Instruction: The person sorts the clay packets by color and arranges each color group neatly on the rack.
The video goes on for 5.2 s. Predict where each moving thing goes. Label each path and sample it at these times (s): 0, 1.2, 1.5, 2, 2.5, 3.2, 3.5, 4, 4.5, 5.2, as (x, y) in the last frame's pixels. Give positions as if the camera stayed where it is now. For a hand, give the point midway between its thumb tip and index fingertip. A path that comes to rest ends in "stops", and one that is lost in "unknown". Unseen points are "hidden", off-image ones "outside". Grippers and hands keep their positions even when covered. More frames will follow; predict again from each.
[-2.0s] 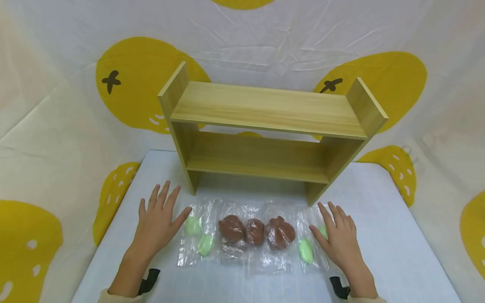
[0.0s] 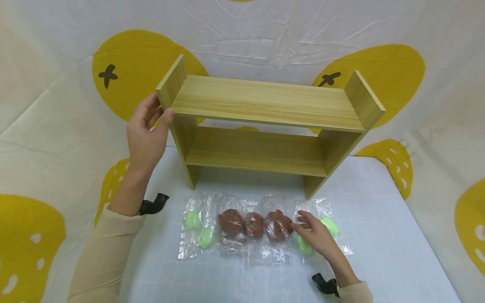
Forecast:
brown clay packet: (278, 226) (275, 224) (274, 222) (274, 215) (274, 212) (274, 213) (274, 213) (272, 209) (270, 206) (270, 205)
right hand: (295, 220) (278, 231) (281, 228) (285, 223) (291, 219) (292, 228) (295, 229) (286, 220) (277, 218) (278, 212)

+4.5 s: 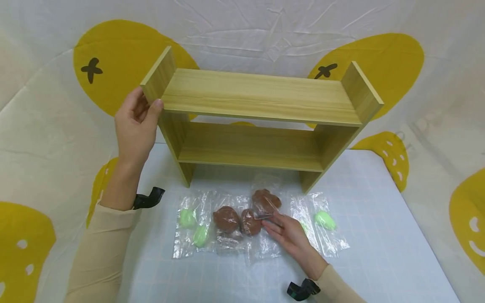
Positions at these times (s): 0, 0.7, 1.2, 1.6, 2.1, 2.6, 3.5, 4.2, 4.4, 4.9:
brown clay packet: (266, 203) (266, 202) (267, 202) (267, 206) (253, 221) (244, 207) (215, 170) (201, 161) (199, 159) (197, 152)
right hand: (273, 215) (274, 209) (278, 210) (280, 213) (272, 221) (262, 207) (228, 175) (208, 169) (204, 168) (202, 164)

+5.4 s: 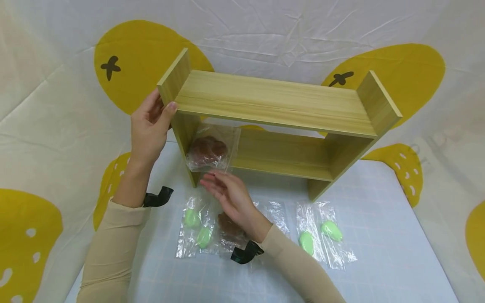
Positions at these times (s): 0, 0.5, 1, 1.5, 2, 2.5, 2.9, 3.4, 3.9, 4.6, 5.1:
right hand: (210, 173) (215, 168) (217, 166) (224, 177) (248, 189) (269, 195) (276, 194) (276, 194) (279, 198) (281, 195) (279, 205)

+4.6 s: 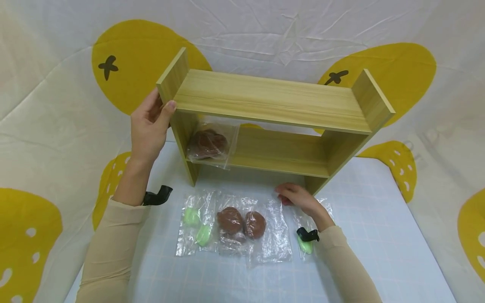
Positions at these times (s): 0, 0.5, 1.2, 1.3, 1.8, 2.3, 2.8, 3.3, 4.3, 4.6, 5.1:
brown clay packet: (255, 224) (256, 224) (256, 226) (256, 226) (254, 225) (255, 224) (256, 224) (257, 218) (255, 184) (246, 170) (240, 152)
right hand: (278, 193) (277, 203) (272, 214) (272, 218) (269, 221) (268, 220) (268, 219) (272, 215) (272, 185) (263, 174) (256, 154)

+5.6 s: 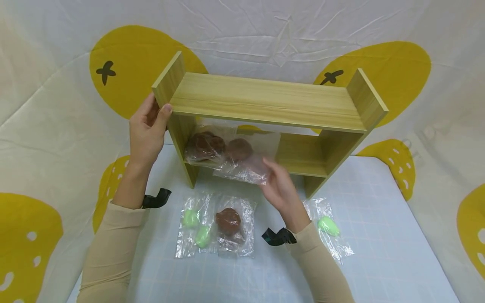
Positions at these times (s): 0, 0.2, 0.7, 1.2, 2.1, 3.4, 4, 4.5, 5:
right hand: (261, 159) (262, 164) (261, 172) (263, 158) (269, 168) (263, 200) (252, 230) (250, 228) (245, 222)

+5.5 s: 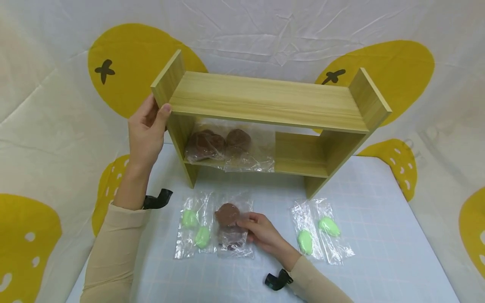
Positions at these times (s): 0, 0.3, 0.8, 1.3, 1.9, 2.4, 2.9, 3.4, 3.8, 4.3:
brown clay packet: (228, 215) (228, 213) (229, 212) (233, 211) (231, 214) (236, 218) (247, 204) (256, 195) (263, 173) (265, 146)
right hand: (235, 224) (234, 222) (237, 220) (242, 217) (243, 219) (251, 224) (264, 211) (272, 201) (277, 181) (278, 155)

